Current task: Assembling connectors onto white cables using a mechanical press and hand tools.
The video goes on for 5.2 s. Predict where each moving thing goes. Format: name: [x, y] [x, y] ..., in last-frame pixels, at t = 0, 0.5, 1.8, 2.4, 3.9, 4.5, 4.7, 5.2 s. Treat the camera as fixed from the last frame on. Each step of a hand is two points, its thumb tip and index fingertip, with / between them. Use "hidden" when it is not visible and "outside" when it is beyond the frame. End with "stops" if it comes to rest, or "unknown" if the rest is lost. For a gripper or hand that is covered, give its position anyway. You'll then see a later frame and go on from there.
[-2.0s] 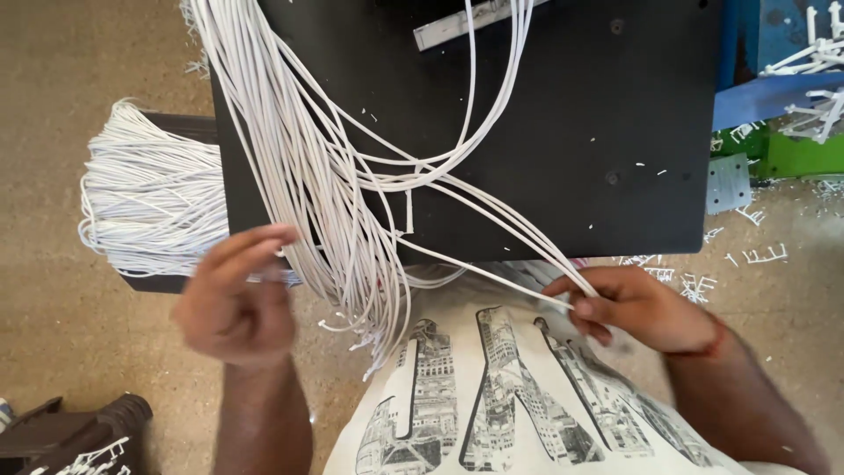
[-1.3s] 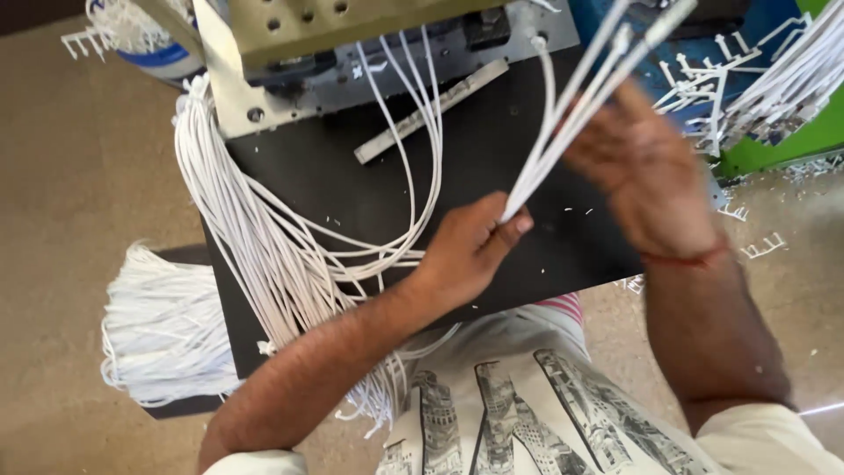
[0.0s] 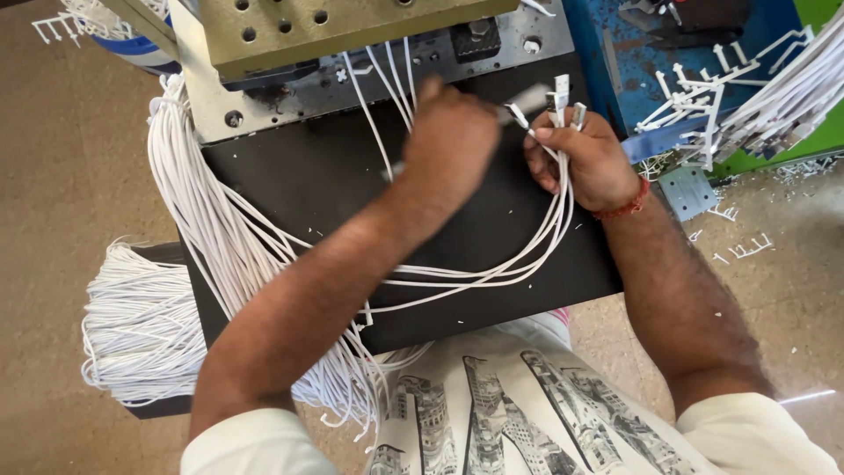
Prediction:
metal connector holder bar: [501, 116] [537, 141] [509, 118] [508, 112] [517, 110] [517, 113] [517, 115] [519, 107]
bunch of four white USB cables: [508, 268] [512, 273] [506, 291] [511, 277] [515, 272] [516, 276] stops
left hand: [480, 124]/[478, 121] [505, 166]/[533, 87] [482, 166]/[469, 150] [476, 171]/[461, 149] [478, 174]/[462, 152] [477, 179]/[462, 153] [475, 182]/[465, 154] [478, 173]/[462, 150]
right hand: [541, 129]/[532, 145] [545, 125]/[528, 153] [499, 160]/[509, 144] [547, 131]/[543, 134] [573, 98]/[579, 75] [535, 136]/[539, 125] [527, 137]/[534, 131] [587, 160]/[592, 98]

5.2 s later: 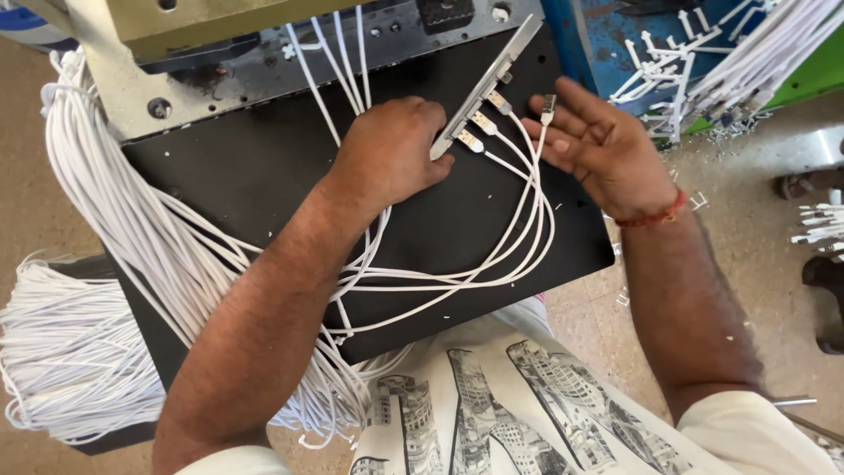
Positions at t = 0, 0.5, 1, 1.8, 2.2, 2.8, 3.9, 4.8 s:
metal connector holder bar: [485, 87] [486, 94] [487, 101] [482, 95] [459, 110] [460, 104] [414, 170] [414, 170]
bunch of four white USB cables: [491, 270] [485, 258] [493, 258] [486, 257] [479, 254] [486, 255] [481, 268] [481, 268]
bunch of four white USB cables: [377, 231] [377, 231] [377, 231] [377, 231] [345, 233] [338, 213] [327, 245] [333, 237]
left hand: [446, 162]/[427, 138] [443, 163]/[427, 140] [440, 170]/[428, 144] [445, 169]/[430, 142] [343, 96]/[318, 68] [349, 69]/[361, 60] [361, 75]/[356, 85] [373, 72]/[371, 66]
right hand: [560, 143]/[562, 75] [585, 64]/[571, 68] [530, 88]/[526, 102] [512, 81]/[509, 92] [495, 77]/[509, 83] [509, 68]/[521, 79] outside outside

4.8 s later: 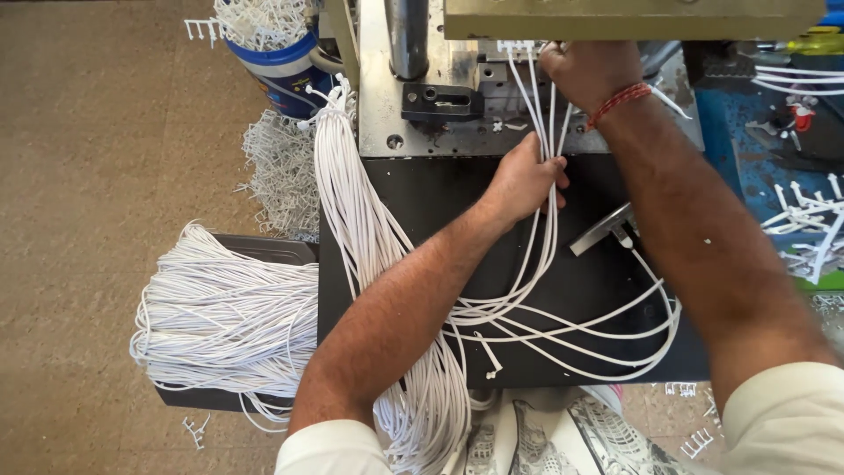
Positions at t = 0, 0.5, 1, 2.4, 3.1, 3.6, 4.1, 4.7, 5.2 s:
metal connector holder bar: [607, 228] [607, 228] [607, 228] [607, 228] [573, 187] hidden hidden hidden hidden
metal connector holder bar: hidden hidden hidden [526, 181] [563, 198] stops
bunch of four white USB cables: [607, 336] [607, 336] [607, 336] [607, 336] [611, 354] [541, 267] [540, 276] [558, 260] [553, 266]
bunch of four white USB cables: [541, 251] [538, 257] [534, 256] [497, 379] [346, 440] [377, 463] hidden hidden hidden
white plastic molding runner: [522, 47] [726, 202] hidden hidden hidden hidden hidden hidden hidden
left hand: [560, 157]/[557, 153] [558, 159]/[554, 159] [557, 163]/[553, 157] [500, 393]/[516, 423] [288, 437]/[295, 440] [327, 449]/[346, 439] [165, 466]/[171, 454] [594, 191]/[589, 164] [583, 104]/[550, 99]
right hand: [548, 49]/[557, 43] [752, 247]/[755, 225] [686, 128]/[683, 87] [585, 189]/[578, 145] [594, 179]/[600, 164] [579, 20]/[577, 26] [594, 41]/[594, 48] [593, 134]/[590, 132] [590, 36]/[590, 45]

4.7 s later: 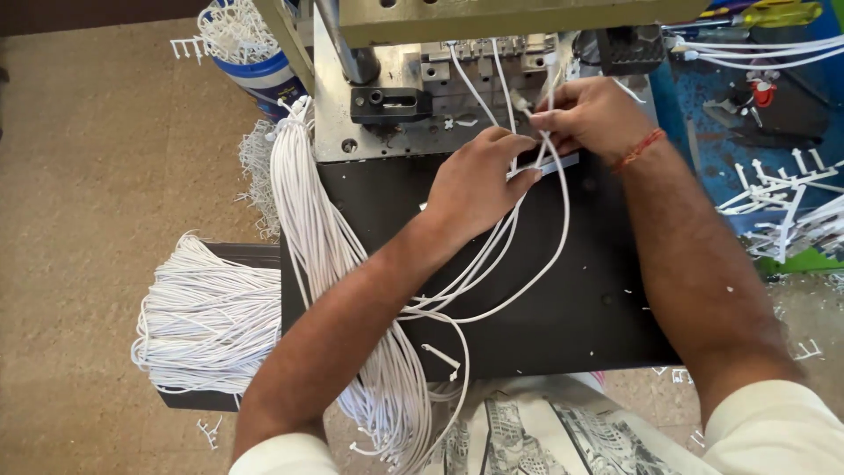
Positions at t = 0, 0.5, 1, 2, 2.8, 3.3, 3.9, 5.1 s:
left hand: [533, 172]/[528, 146] [517, 87]/[487, 85] [473, 73]/[463, 79] [490, 95]/[469, 58] [489, 99]/[469, 67] [492, 116]/[474, 59] [504, 109]/[479, 52] [491, 105]/[495, 63]
right hand: [537, 116]/[537, 114] [522, 19]/[523, 28] [536, 84]/[536, 65] [543, 51]/[540, 53] [532, 58]/[536, 62] [526, 52]/[534, 57] [507, 84]/[519, 58] [510, 72]/[504, 69]

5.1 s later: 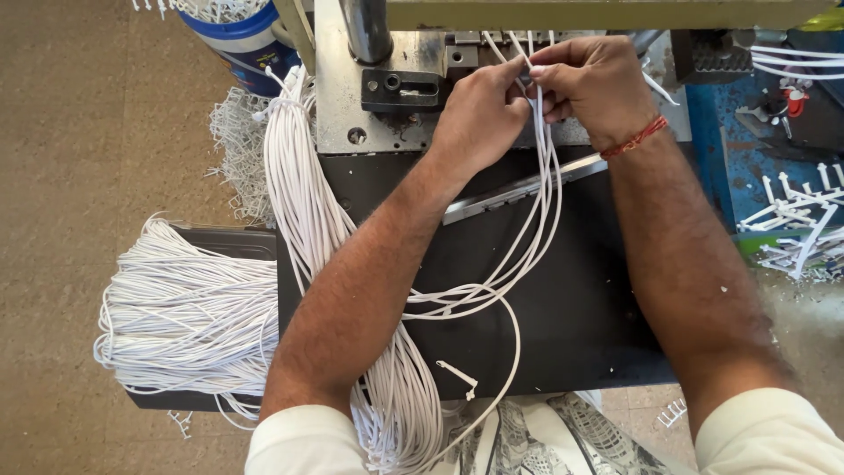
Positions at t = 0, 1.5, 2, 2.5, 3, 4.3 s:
left hand: [514, 101]/[523, 54] [521, 88]/[517, 54] [516, 69]/[520, 63] [501, 73]/[509, 42] [482, 83]/[496, 49] [516, 99]/[510, 53]
right hand: [538, 67]/[532, 62] [534, 70]/[527, 65] [528, 64]/[519, 61] [518, 75]/[517, 67] [540, 74]/[552, 68] [555, 72]/[551, 52]

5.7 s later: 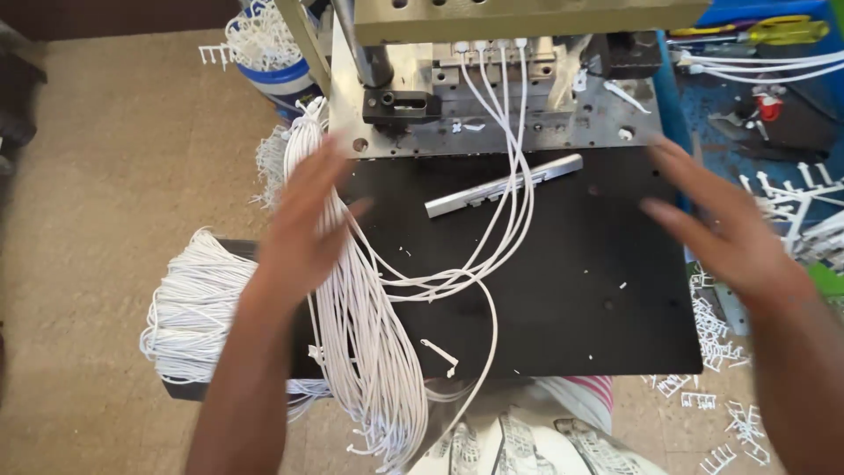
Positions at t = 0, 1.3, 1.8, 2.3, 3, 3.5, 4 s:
bunch of four white USB cables: hidden hidden hidden [615, 382] [562, 302] [527, 330] [569, 336]
left hand: [353, 212]/[342, 152] [278, 384]/[265, 368] [268, 411]/[264, 390] [606, 395]/[610, 370] [562, 312]/[575, 314] [533, 331]/[521, 339] [562, 351]/[546, 342]
right hand: [659, 211]/[662, 151] [521, 414]/[512, 396] [500, 422]/[483, 405] [668, 404]/[646, 378] [579, 308]/[564, 296] [689, 312]/[671, 311] [820, 252]/[771, 230]

